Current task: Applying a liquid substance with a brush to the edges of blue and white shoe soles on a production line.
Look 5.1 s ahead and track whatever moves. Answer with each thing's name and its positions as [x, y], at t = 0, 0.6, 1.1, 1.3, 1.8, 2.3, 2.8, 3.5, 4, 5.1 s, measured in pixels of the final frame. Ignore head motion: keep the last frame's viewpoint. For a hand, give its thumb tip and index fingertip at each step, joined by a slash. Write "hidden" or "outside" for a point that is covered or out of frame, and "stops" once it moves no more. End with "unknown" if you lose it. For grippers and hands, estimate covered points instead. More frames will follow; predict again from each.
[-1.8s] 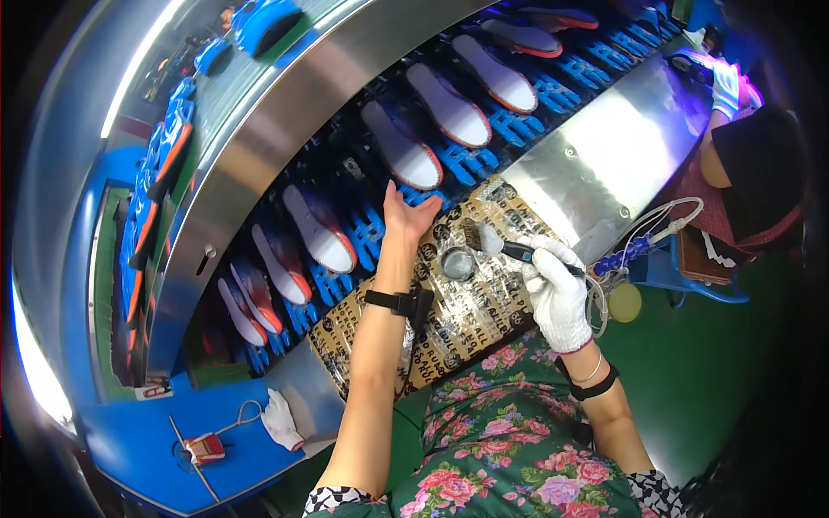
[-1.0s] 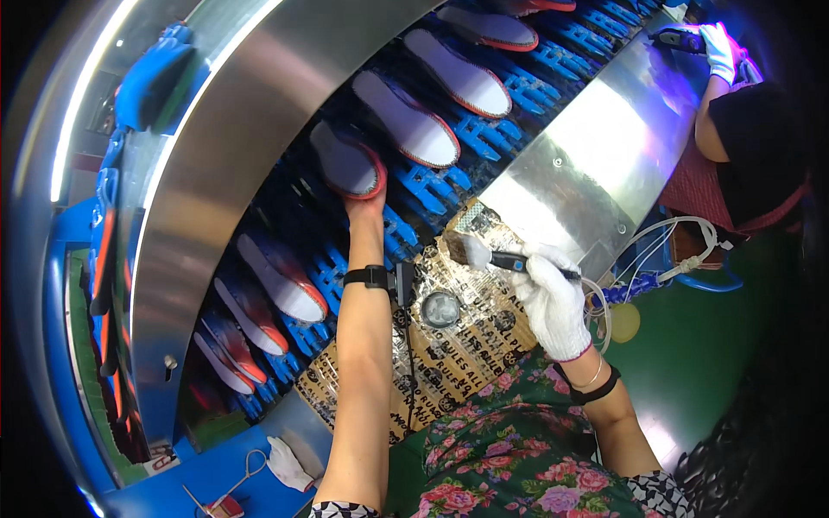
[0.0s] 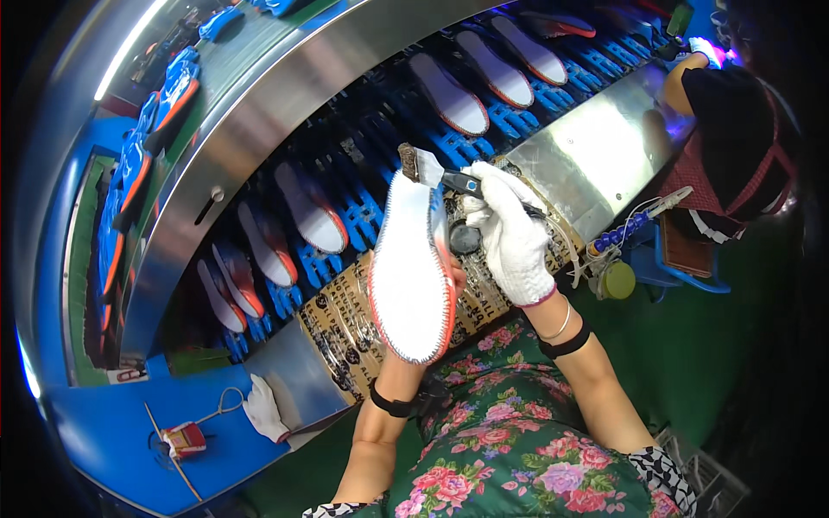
glue brush with feed tube: [457, 181] [476, 211] [476, 319] [512, 330] [499, 298] [500, 298] [511, 256] [509, 237] [504, 261] [486, 277]
shoe upper with white stitched bottom: [412, 265] [444, 285] [443, 277] [446, 268] [456, 277] [460, 284] [455, 282] [453, 277] [460, 270] [441, 241]
left hand: [404, 259]/[431, 245] [395, 279]/[469, 267] [417, 281]/[462, 272] [403, 259]/[462, 256] [428, 266]/[435, 245] [423, 265]/[439, 242] [422, 265]/[430, 239] [417, 267]/[428, 236] [444, 263]/[427, 236] [397, 236]/[444, 224]
right hand: [494, 183]/[479, 166] [503, 220]/[495, 204] [510, 307]/[493, 302] [544, 306]/[527, 304] [520, 280]/[510, 276] [518, 290]/[510, 280] [532, 259]/[525, 246] [541, 290]/[517, 264] [525, 319]/[515, 295] [523, 321]/[510, 306]

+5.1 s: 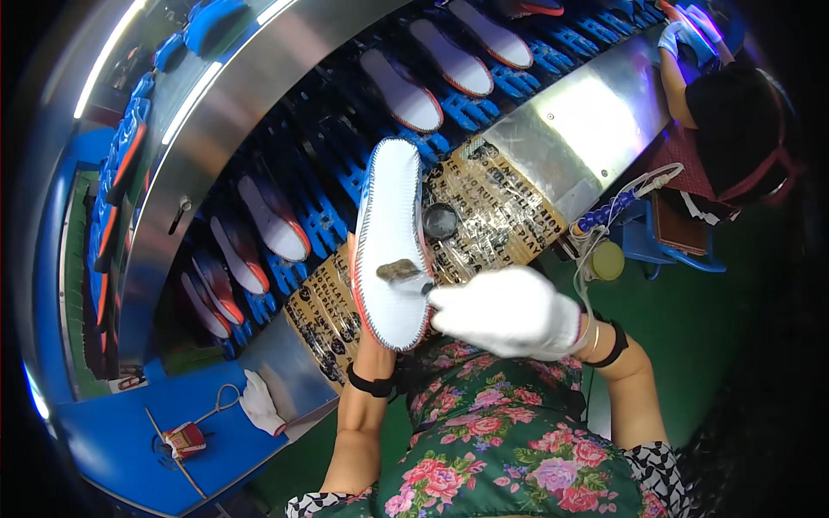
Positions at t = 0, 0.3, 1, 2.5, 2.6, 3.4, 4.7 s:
glue brush with feed tube: [425, 285] [501, 273] [499, 221] [387, 143] [385, 141] [382, 159] [450, 176]
shoe upper with white stitched bottom: [391, 243] [355, 200] [349, 132] [362, 144] [363, 145] [378, 154] [371, 157]
left hand: [349, 242]/[397, 224] [352, 192]/[365, 182] [329, 122]/[331, 98] [349, 153]/[360, 132] [354, 152]/[365, 131] [358, 162]/[373, 144] [321, 158]/[354, 153]
right hand: [469, 328]/[448, 315] [533, 286]/[526, 277] [526, 223]/[515, 210] [410, 144]/[405, 132] [409, 143]/[404, 131] [387, 165]/[382, 161] [459, 183]/[454, 171]

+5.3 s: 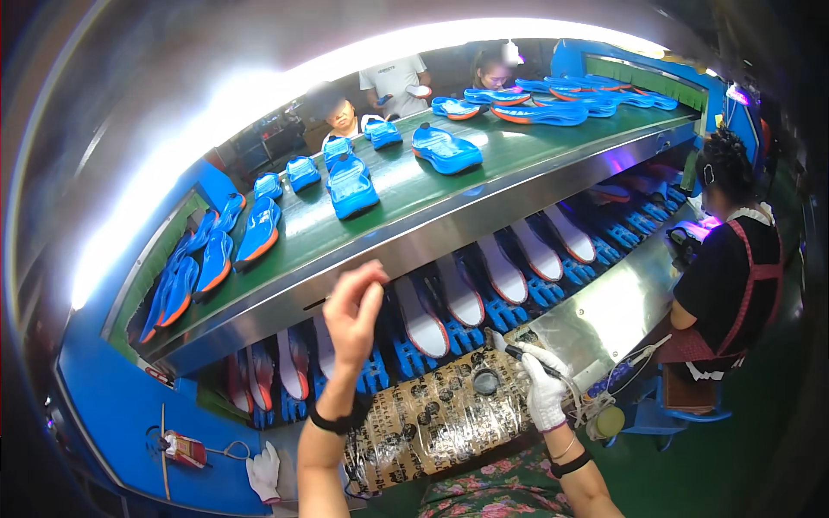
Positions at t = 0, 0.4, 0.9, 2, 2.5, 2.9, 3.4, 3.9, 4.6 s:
glue brush with feed tube: [517, 352] [528, 366] [543, 376] [486, 409] [484, 392] [481, 378] [477, 400] [469, 422] [485, 421]
blue sole with orange edge: [350, 186] [354, 183] [329, 257] [475, 434] [477, 424] [476, 424] [481, 425] [475, 419] [465, 420]
left hand: [379, 288]/[379, 268] [368, 211]/[344, 197] [324, 297]/[296, 292] [421, 425]/[472, 404] [427, 421]/[477, 403] [434, 421]/[474, 401] [441, 425]/[480, 408] [435, 422]/[476, 403] [420, 415]/[457, 400]
right hand: [527, 358]/[527, 346] [534, 375]/[537, 361] [545, 387]/[548, 376] [498, 419]/[497, 403] [495, 402]/[495, 387] [490, 410]/[486, 391] [486, 435]/[475, 418] [490, 441]/[481, 428] [498, 448]/[490, 436]

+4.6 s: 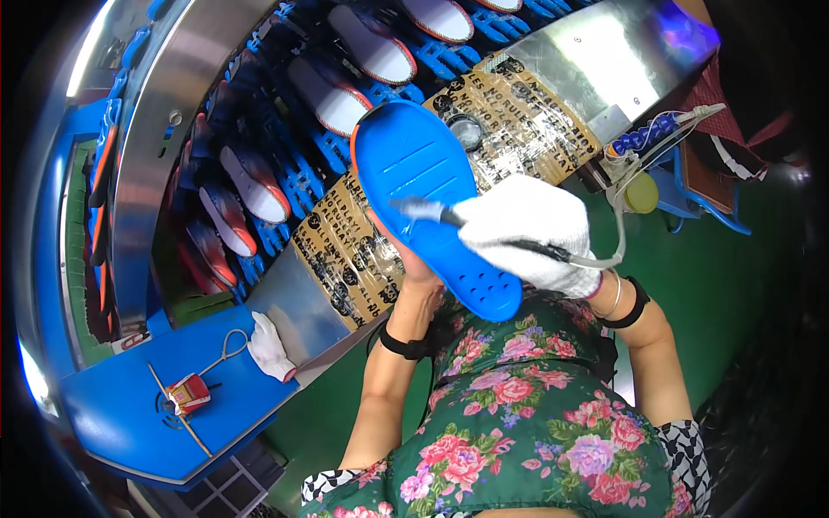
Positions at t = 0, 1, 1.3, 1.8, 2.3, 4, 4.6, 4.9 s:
glue brush with feed tube: [452, 215] [458, 237] [460, 242] [450, 267] [450, 304] [434, 192] [430, 187] [429, 216]
blue sole with orange edge: [431, 207] [387, 193] [377, 187] [392, 170] [419, 175] [425, 212] [428, 206] [421, 190]
left hand: [366, 218]/[418, 176] [332, 209]/[421, 166] [328, 206]/[408, 171] [316, 179]/[408, 136] [336, 145]/[446, 132] [380, 242]/[462, 205] [387, 240]/[453, 197] [390, 227]/[439, 188]
right hand: [484, 260]/[465, 242] [485, 267]/[479, 254] [485, 275]/[474, 259] [480, 294]/[462, 288] [481, 314]/[471, 308] [467, 215]/[463, 196] [464, 224]/[446, 200] [466, 242]/[453, 222]

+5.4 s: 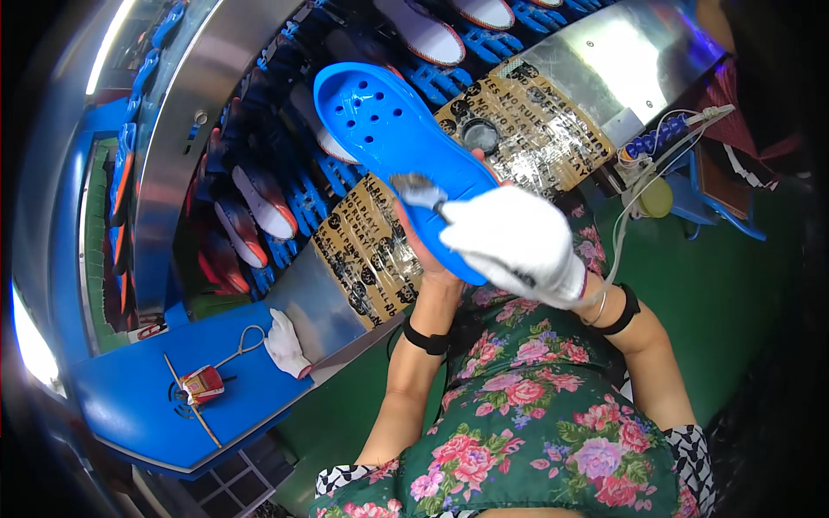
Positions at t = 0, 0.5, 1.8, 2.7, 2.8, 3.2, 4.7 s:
glue brush with feed tube: [438, 203] [459, 234] [483, 284] [495, 268] [490, 286] [483, 257] [492, 200]
blue sole with orange edge: [407, 166] [400, 162] [477, 159] [516, 184] [513, 174] [477, 139] [120, 105]
left hand: [379, 204]/[453, 147] [366, 198]/[450, 137] [390, 174]/[493, 161] [439, 167]/[507, 170] [436, 161]/[498, 157] [410, 165]/[491, 161] [116, 169]/[155, 112]
right hand: [471, 245]/[456, 235] [491, 258]/[475, 246] [504, 295]/[503, 285] [530, 298]/[518, 294] [524, 307]/[511, 303] [504, 266]/[500, 253] [507, 201]/[498, 188]

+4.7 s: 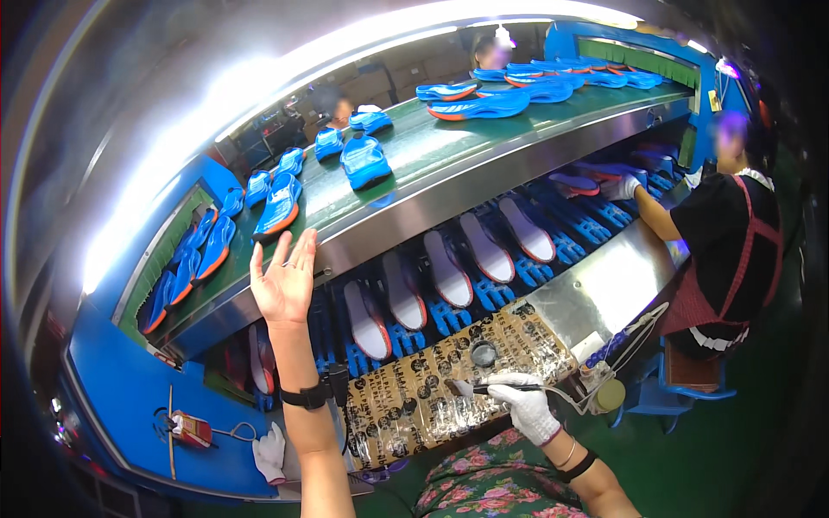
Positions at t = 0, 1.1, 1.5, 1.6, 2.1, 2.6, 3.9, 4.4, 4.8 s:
glue brush with feed tube: [483, 388] [522, 363] [493, 368] [482, 371] [482, 356] [463, 369] [496, 353] [486, 380] [481, 391]
blue sole with orange edge: [365, 162] [353, 294] [460, 384] [469, 392] [471, 388] [469, 386] [450, 374] [448, 380] [448, 370]
left hand: [253, 245]/[287, 231] [353, 315]/[344, 291] [443, 391]/[472, 373] [423, 381]/[467, 371] [422, 374]/[464, 357] [433, 398]/[459, 387] [425, 381]/[449, 386] [419, 381]/[457, 380] [406, 373]/[475, 371]
right hand: [493, 390]/[489, 381] [534, 367]/[531, 356] [508, 377]/[503, 361] [494, 384]/[492, 365] [498, 372]/[498, 355] [470, 403]/[464, 386] [508, 387]/[504, 370] [498, 407]/[496, 398] [490, 415]/[488, 403]

